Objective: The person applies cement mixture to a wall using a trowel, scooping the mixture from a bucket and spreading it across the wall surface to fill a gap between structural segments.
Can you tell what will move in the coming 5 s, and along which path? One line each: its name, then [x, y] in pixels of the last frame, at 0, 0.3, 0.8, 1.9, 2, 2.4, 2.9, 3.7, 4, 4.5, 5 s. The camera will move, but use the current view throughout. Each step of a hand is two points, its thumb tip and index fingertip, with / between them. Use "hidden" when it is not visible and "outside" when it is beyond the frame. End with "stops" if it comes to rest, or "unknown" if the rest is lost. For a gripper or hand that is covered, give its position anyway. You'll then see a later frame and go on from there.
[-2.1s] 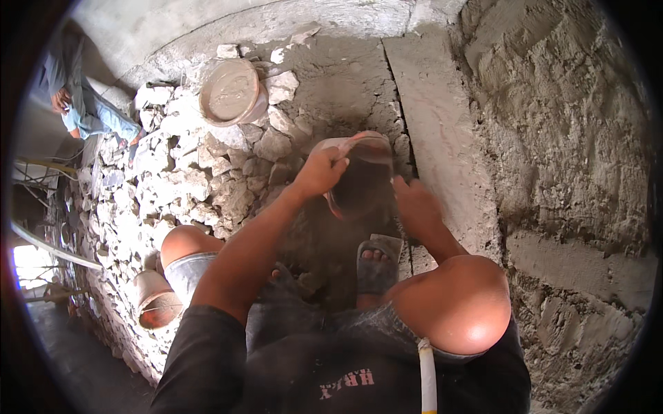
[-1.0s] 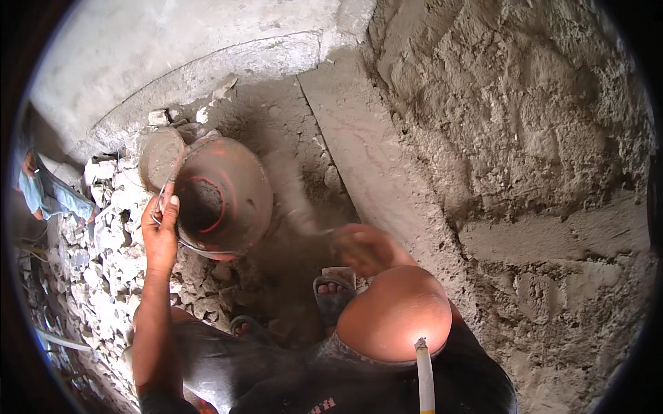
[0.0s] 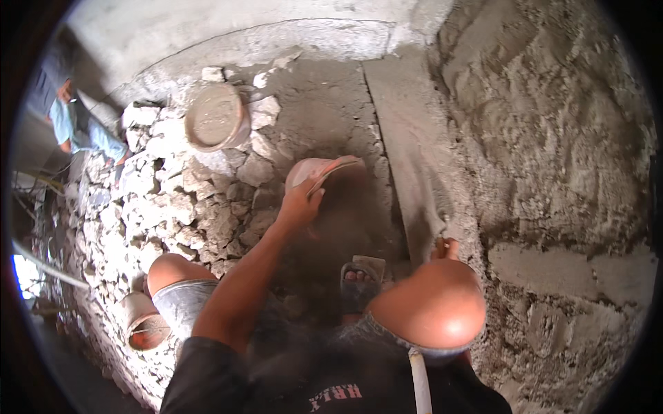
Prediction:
wooden-handled steel trowel: [433, 212] [378, 188] [348, 150] [326, 177] [351, 178] [332, 186] [560, 132] [402, 9] [301, 34] [191, 73] [193, 135]
cement-coated orange bucket: [327, 193] [333, 180] [315, 160] [290, 146] [289, 146] [263, 146] [212, 173] [248, 150] [208, 162] [117, 312] [200, 393]
left hand: [318, 189]/[317, 183] [311, 156]/[308, 156] [290, 138]/[281, 143] [251, 130]/[252, 139] [252, 128]/[254, 129] [225, 125]/[226, 133] [162, 161]/[166, 167] [182, 122]/[211, 131] [139, 168]/[164, 168] [110, 366]/[107, 353] outside/[237, 404]
right hand: [433, 242]/[439, 232] [407, 235]/[410, 220] [364, 192]/[355, 176] [372, 229]/[361, 213] [385, 237]/[380, 215] [392, 231]/[375, 211] [574, 181]/[569, 163] [434, 65]/[436, 52] [335, 57]/[344, 46] [253, 76]/[258, 67] [243, 128]/[241, 119]

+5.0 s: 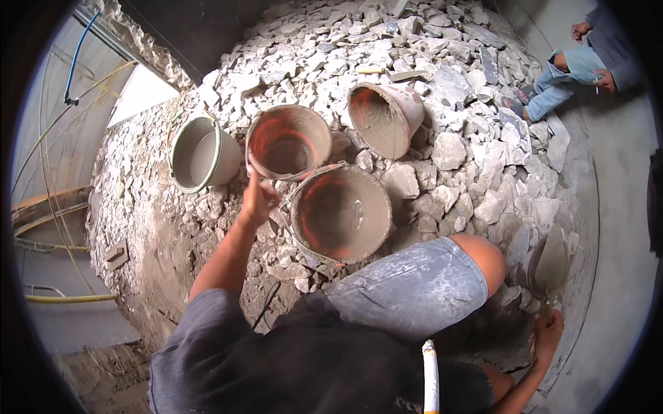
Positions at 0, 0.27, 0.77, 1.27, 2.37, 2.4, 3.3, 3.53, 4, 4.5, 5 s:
wooden-handled steel trowel: [551, 271] [550, 271] [546, 271] [547, 273] [523, 273] [523, 272] [532, 280] [546, 288] [553, 344] [447, 405] [491, 390]
cement-coated orange bucket: [289, 143] [289, 143] [289, 143] [289, 143] [289, 143] [289, 143] [289, 143] [289, 143] [301, 118] [414, 82] [564, 213]
cement-coated orange bucket: [342, 214] [351, 209] [287, 48] [266, 59] [372, 29] stops
gray-green bucket: [205, 153] [205, 153] [205, 153] [205, 153] [207, 126] [207, 126] [209, 160] [218, 142] hidden hidden hidden
left hand: [255, 169]/[273, 179] [312, 203]/[312, 213] [236, 64]/[255, 62] [182, 177]/[167, 190] [176, 147]/[172, 143] [176, 147]/[172, 142] [196, 189]/[201, 189] [234, 169]/[246, 181] [293, 118]/[295, 125] [435, 113]/[434, 116] [571, 198]/[574, 187]
right hand: [539, 317]/[545, 318] [538, 315]/[545, 316] [538, 315]/[548, 309] [539, 318]/[545, 315] [524, 305]/[528, 304] [525, 306]/[528, 304] [529, 322]/[531, 320] [538, 328]/[539, 329] [541, 362]/[527, 369] [434, 412]/[421, 412] [487, 392]/[477, 393]

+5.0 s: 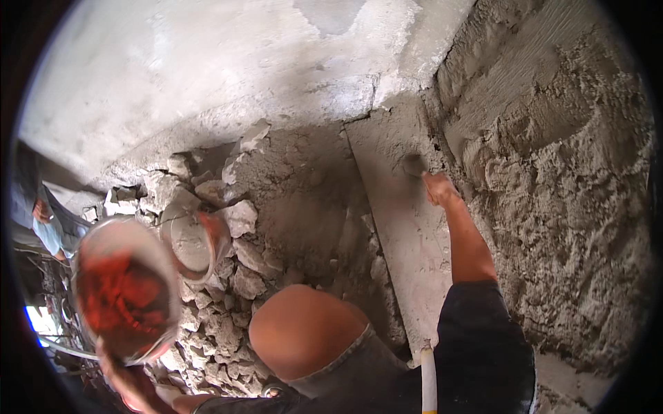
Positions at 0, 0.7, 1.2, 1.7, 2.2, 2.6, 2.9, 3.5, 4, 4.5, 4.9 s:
wooden-handled steel trowel: [416, 166] [411, 139] [339, 204] [335, 158] [364, 145] [397, 191] [397, 164] [400, 173] [416, 163] [408, 144] [370, 172]
cement-coated orange bucket: [127, 292] [309, 200] [312, 194] [293, 203] [294, 203] [297, 200] [295, 199] [301, 197] [297, 199] [299, 196] [286, 209]
left hand: [111, 352]/[102, 338] [293, 187]/[293, 193] [301, 172]/[297, 178] [259, 192]/[261, 204] [257, 192]/[262, 200] [265, 188]/[267, 201] [267, 186]/[269, 197] [275, 181]/[274, 191] [270, 183]/[269, 184] [276, 178]/[275, 184] [248, 206]/[248, 215]
right hand: [421, 171]/[425, 189] [421, 163]/[421, 178] [376, 219]/[385, 211] [354, 181]/[355, 194] [375, 163]/[372, 176] [401, 206]/[407, 215] [399, 187]/[403, 197] [405, 202]/[399, 212] [418, 180]/[420, 194] [420, 183]/[428, 187] [383, 210]/[387, 218]

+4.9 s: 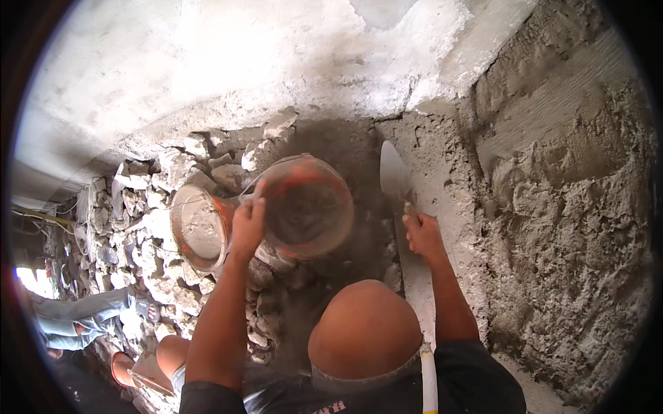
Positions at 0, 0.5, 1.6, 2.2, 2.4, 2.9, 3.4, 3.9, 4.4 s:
wooden-handled steel trowel: [395, 178] [376, 158] [439, 153] [455, 165] [437, 160] [400, 184] [422, 168] [447, 145] [382, 164]
cement-coated orange bucket: [304, 206] [297, 213] [301, 213] [313, 204] [306, 208] [309, 206] [304, 208] [313, 202] [316, 199]
left hand: [265, 200]/[264, 209] [255, 211]/[254, 223] [257, 210]/[259, 220] [272, 199]/[269, 208] [271, 197]/[268, 208] [269, 197]/[267, 205] [263, 203]/[260, 213] [277, 191]/[274, 204] [283, 184]/[280, 196]
right hand: [403, 219]/[406, 227] [389, 181]/[391, 194] [433, 169]/[426, 171] [452, 184]/[452, 196] [443, 201]/[446, 208] [410, 214]/[411, 222] [440, 189]/[439, 197] [444, 165]/[446, 173] [403, 213]/[407, 211]

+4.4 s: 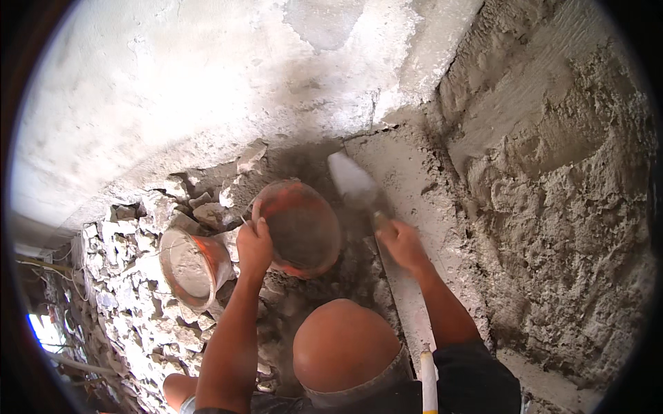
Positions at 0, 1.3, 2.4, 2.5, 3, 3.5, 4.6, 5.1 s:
wooden-handled steel trowel: [355, 184] [362, 197] [425, 274] [446, 284] [430, 185] [405, 199] [319, 265] [293, 286]
cement-coated orange bucket: [294, 229] [295, 228] [296, 233] [292, 232] [295, 232] [292, 233] [295, 276] [281, 299]
left hand: [259, 219]/[259, 230] [257, 217]/[258, 227] [259, 225]/[258, 236] [255, 224]/[255, 235] [261, 225]/[259, 215] [261, 223]/[260, 235] [268, 281]/[271, 283] [254, 296]/[257, 303]
right hand: [383, 230]/[387, 227] [392, 245]/[399, 237] [428, 302]/[429, 288] [455, 312]/[450, 300] [436, 226]/[442, 227] [416, 214]/[417, 223] [346, 274]/[349, 270] [321, 304]/[322, 294]

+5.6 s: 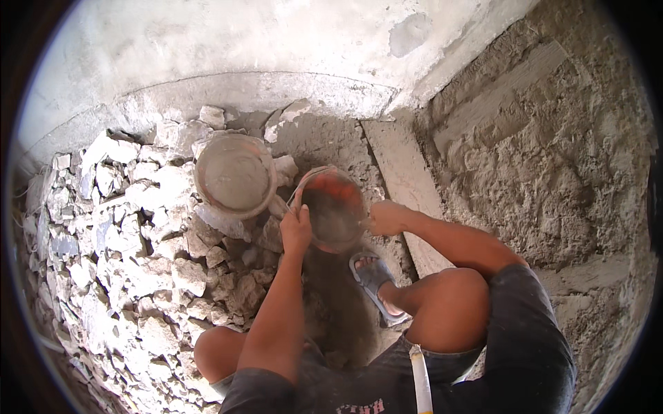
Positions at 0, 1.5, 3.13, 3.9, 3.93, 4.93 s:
wooden-handled steel trowel: [355, 221] [345, 224] [345, 192] [340, 228] [344, 220] [344, 207]
left hand: [305, 206]/[301, 212] [306, 203]/[302, 203] [302, 204]/[297, 193] [305, 201]/[300, 189] [305, 201]/[300, 188] [313, 196]/[309, 196]
right hand: [372, 226]/[373, 225] [368, 225]/[376, 225] [373, 205]/[369, 203] [363, 225]/[366, 225] [362, 223]/[365, 224] [372, 210]/[370, 205]

